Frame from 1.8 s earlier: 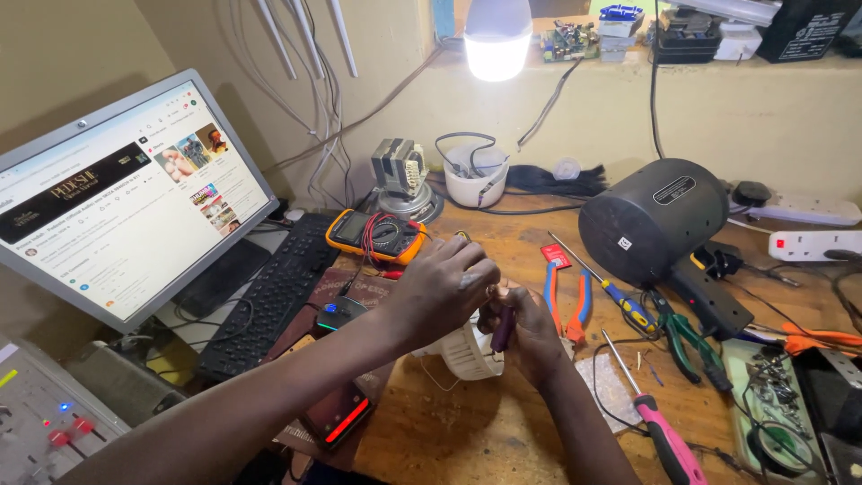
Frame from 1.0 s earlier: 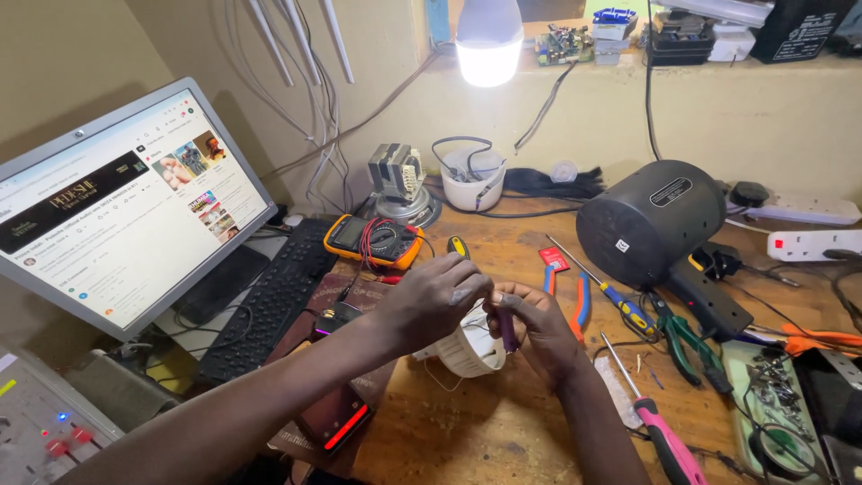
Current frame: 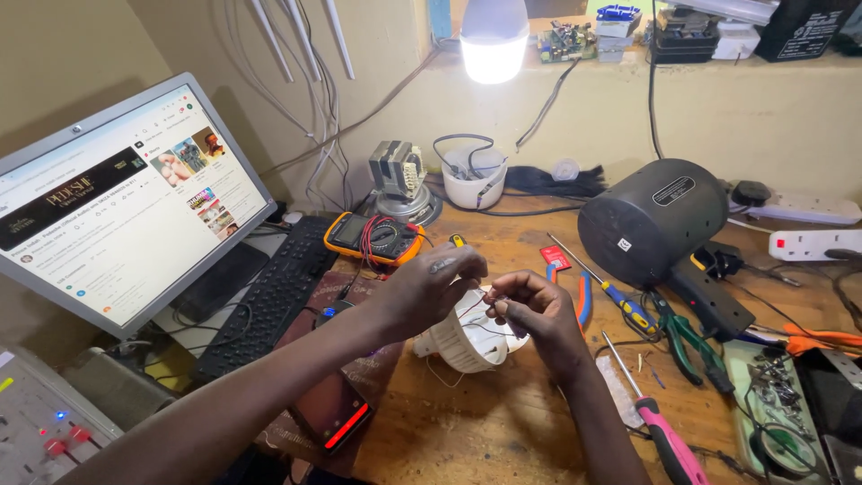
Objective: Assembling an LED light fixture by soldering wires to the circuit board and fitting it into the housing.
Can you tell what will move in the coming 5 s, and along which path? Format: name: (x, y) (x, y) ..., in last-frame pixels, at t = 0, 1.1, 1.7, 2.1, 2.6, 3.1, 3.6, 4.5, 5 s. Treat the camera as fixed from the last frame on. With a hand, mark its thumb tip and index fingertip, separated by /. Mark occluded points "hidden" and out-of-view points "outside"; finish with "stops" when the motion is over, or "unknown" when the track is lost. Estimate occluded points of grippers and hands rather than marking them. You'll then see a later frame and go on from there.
white plastic bulb housing: (467, 341) (479, 353) (476, 345) (472, 344) (479, 342) (480, 344) (475, 338) (479, 354) (479, 347)
purple cylindrical battery: (516, 323) (508, 323) (499, 319) (506, 311) (511, 308) (509, 307) (505, 317) (498, 335) (511, 314)
round LED circuit board: (512, 335) hidden hidden hidden hidden hidden (513, 310) hidden hidden
left hand: (477, 281)/(477, 276) (483, 287)/(479, 289) (494, 282)/(471, 284) (489, 285)/(471, 298) (490, 287)/(481, 282) (485, 282)/(478, 282) (478, 278)/(474, 285) (490, 291)/(484, 298) (482, 283)/(479, 281)
right hand: (495, 304)/(492, 287) (494, 300)/(512, 290) (494, 287)/(494, 279) (483, 295)/(487, 287) (493, 291)/(495, 284) (488, 291)/(493, 283) (477, 290)/(484, 278) (488, 302)/(479, 299) (491, 300)/(492, 281)

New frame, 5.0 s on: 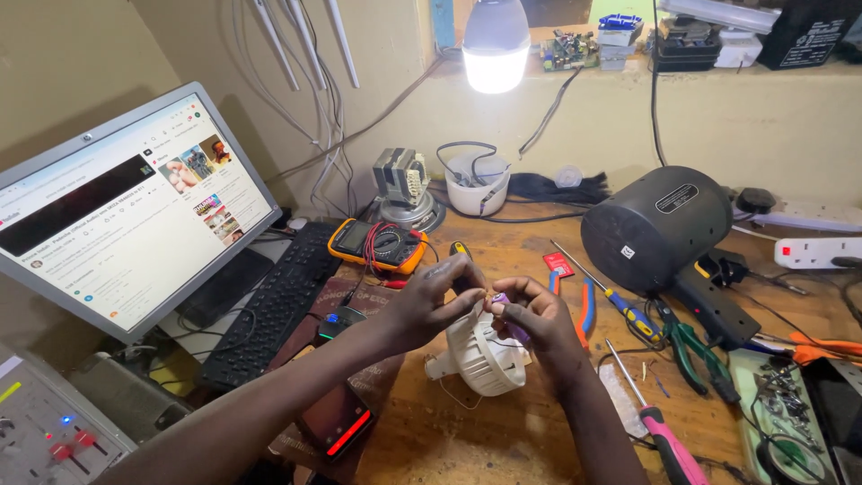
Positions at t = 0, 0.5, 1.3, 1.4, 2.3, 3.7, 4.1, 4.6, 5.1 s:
purple cylindrical battery: (515, 322) (519, 304) (515, 296) (516, 296) (511, 293) (514, 299) (520, 304) (508, 303) (513, 283)
round LED circuit board: hidden hidden hidden hidden hidden hidden hidden (525, 348) (511, 332)
left hand: (485, 291)/(482, 288) (489, 290)/(482, 278) (482, 293)/(490, 284) (480, 291)/(490, 283) (488, 288)/(492, 282) (491, 292)/(490, 289) (494, 297)/(485, 297) (480, 301)/(481, 296) (478, 310)/(478, 301)
right hand: (493, 308)/(496, 288) (491, 300)/(506, 282) (496, 300)/(506, 275) (497, 297)/(505, 273) (498, 294)/(504, 268) (501, 293)/(502, 270) (503, 302)/(502, 299) (505, 309)/(510, 281) (542, 279)/(538, 258)

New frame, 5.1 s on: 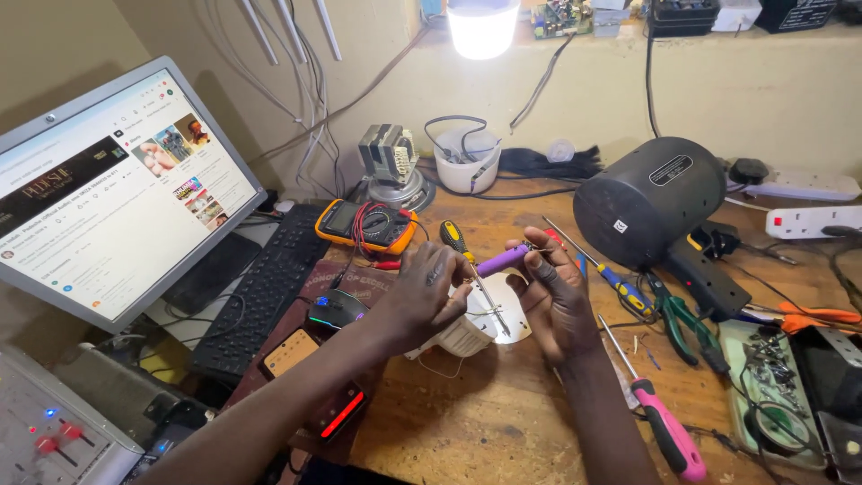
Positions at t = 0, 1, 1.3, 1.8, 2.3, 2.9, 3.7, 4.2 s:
purple cylindrical battery: (502, 260) (538, 299) (513, 315) (510, 314) (509, 314) (513, 307) (521, 286) (517, 286)
round LED circuit board: (501, 310) (510, 325) hidden hidden hidden (493, 299) (510, 322) (513, 326)
left hand: (467, 289)/(467, 280) (492, 303)/(499, 307) (479, 282)/(489, 270) (483, 289)/(489, 238) (481, 287)/(482, 247) (478, 305)/(477, 297) (491, 313)/(491, 310) (489, 316)/(493, 308)
right hand: (532, 255)/(527, 234) (541, 270)/(524, 252) (504, 270)/(501, 253) (488, 275)/(495, 262) (491, 278)/(497, 264) (514, 287)/(527, 263) (523, 273)/(516, 253) (514, 276)/(517, 248)

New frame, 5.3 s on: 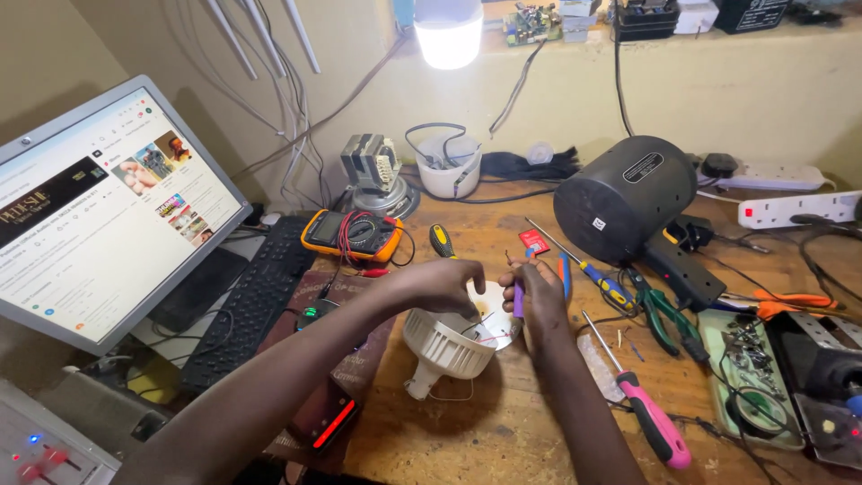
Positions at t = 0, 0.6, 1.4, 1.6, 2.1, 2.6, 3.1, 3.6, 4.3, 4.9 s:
purple cylindrical battery: (519, 298) (504, 325) (490, 319) (489, 321) (488, 330) (492, 337) (489, 328) hidden hidden hidden
left hand: (474, 319)/(477, 296) (475, 311)/(474, 292) (472, 300)/(463, 262) (468, 308)/(471, 273) (460, 295)/(468, 292) (465, 307)/(454, 295) (454, 292)/(455, 283) (450, 279)/(456, 251) (466, 275)/(460, 271) (465, 267)/(467, 264)
right hand: (515, 268)/(512, 264) (489, 286)/(489, 281) (470, 290)/(462, 283) (467, 292)/(461, 287) (469, 304)/(464, 310) (467, 312)/(466, 317) (461, 303)/(463, 305) (465, 288)/(467, 290) (471, 282)/(474, 282) (475, 277)/(474, 280)

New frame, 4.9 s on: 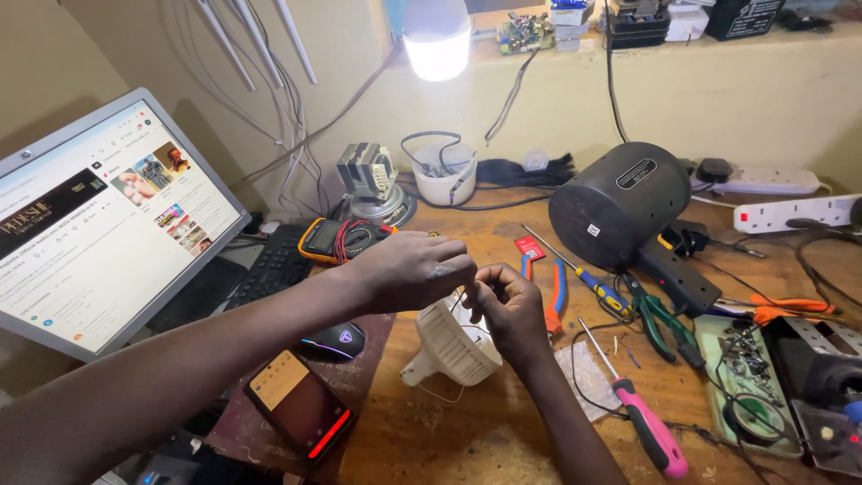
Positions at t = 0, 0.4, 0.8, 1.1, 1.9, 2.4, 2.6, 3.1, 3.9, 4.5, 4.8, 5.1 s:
white plastic bulb housing: (457, 344) (457, 344) (457, 342) (458, 343) (453, 344) (452, 334) (456, 343) (456, 324) (442, 315) (440, 322) stops
purple cylindrical battery: hidden hidden hidden (488, 318) (488, 297) (490, 306) (491, 310) (493, 318) (448, 298) (424, 319) stops
round LED circuit board: hidden hidden hidden hidden hidden hidden hidden (494, 339) (510, 291) (505, 298) stops
left hand: (458, 273)/(461, 270) (463, 277)/(456, 273) (454, 278)/(477, 270) (462, 276)/(470, 271) (451, 284)/(450, 298) (456, 277)/(457, 270) (458, 287)/(450, 293) (478, 357)/(436, 272) (454, 370)/(408, 278) (449, 369)/(403, 288) (457, 373)/(410, 295) (464, 376)/(409, 291)
right hand: (469, 283)/(468, 286) (468, 282)/(469, 284) (470, 280)/(468, 289) (475, 282)/(468, 292) (464, 291)/(465, 289) (469, 288)/(469, 288) (466, 292)/(468, 292) (478, 288)/(478, 277) (440, 313)/(449, 283) (428, 328)/(429, 319) (433, 333)/(428, 324) (437, 334)/(428, 328)

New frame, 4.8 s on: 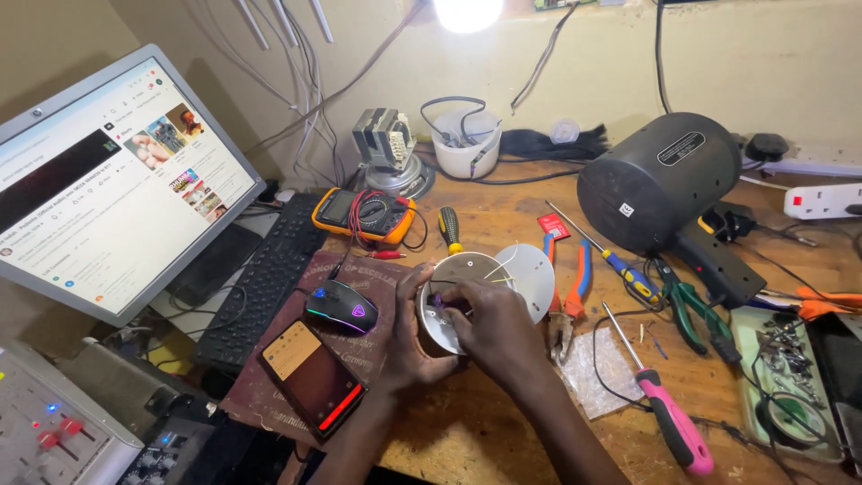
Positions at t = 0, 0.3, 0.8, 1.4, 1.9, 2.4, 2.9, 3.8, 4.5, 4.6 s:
white plastic bulb housing: (455, 302) (454, 301) (453, 294) (456, 308) (451, 335) (452, 312) (490, 287) (520, 281) (530, 280) (530, 279)
purple cylindrical battery: (439, 300) (438, 296) (438, 306) (450, 322) (454, 343) (449, 319) (508, 289) (530, 273) (546, 275) (545, 275)
round LED circuit board: (525, 279) (527, 280) (505, 271) (502, 285) (471, 269) (480, 262) (474, 232) (480, 242) (490, 250) (490, 249)
left hand: (472, 354)/(426, 271) (479, 358)/(425, 267) (459, 350)/(403, 258) (443, 303)/(414, 272) (427, 335)/(413, 304) (429, 318)/(421, 282) (503, 301)/(471, 284) (531, 283)/(484, 265) (538, 292)/(512, 254) (535, 292)/(508, 250)
right hand: (449, 311)/(444, 301) (452, 312)/(444, 306) (523, 249)/(525, 230) (484, 265)/(476, 258) (460, 276)/(457, 247) (490, 262)/(513, 226) (517, 270)/(513, 250) (759, 337)/(746, 312) outside outside

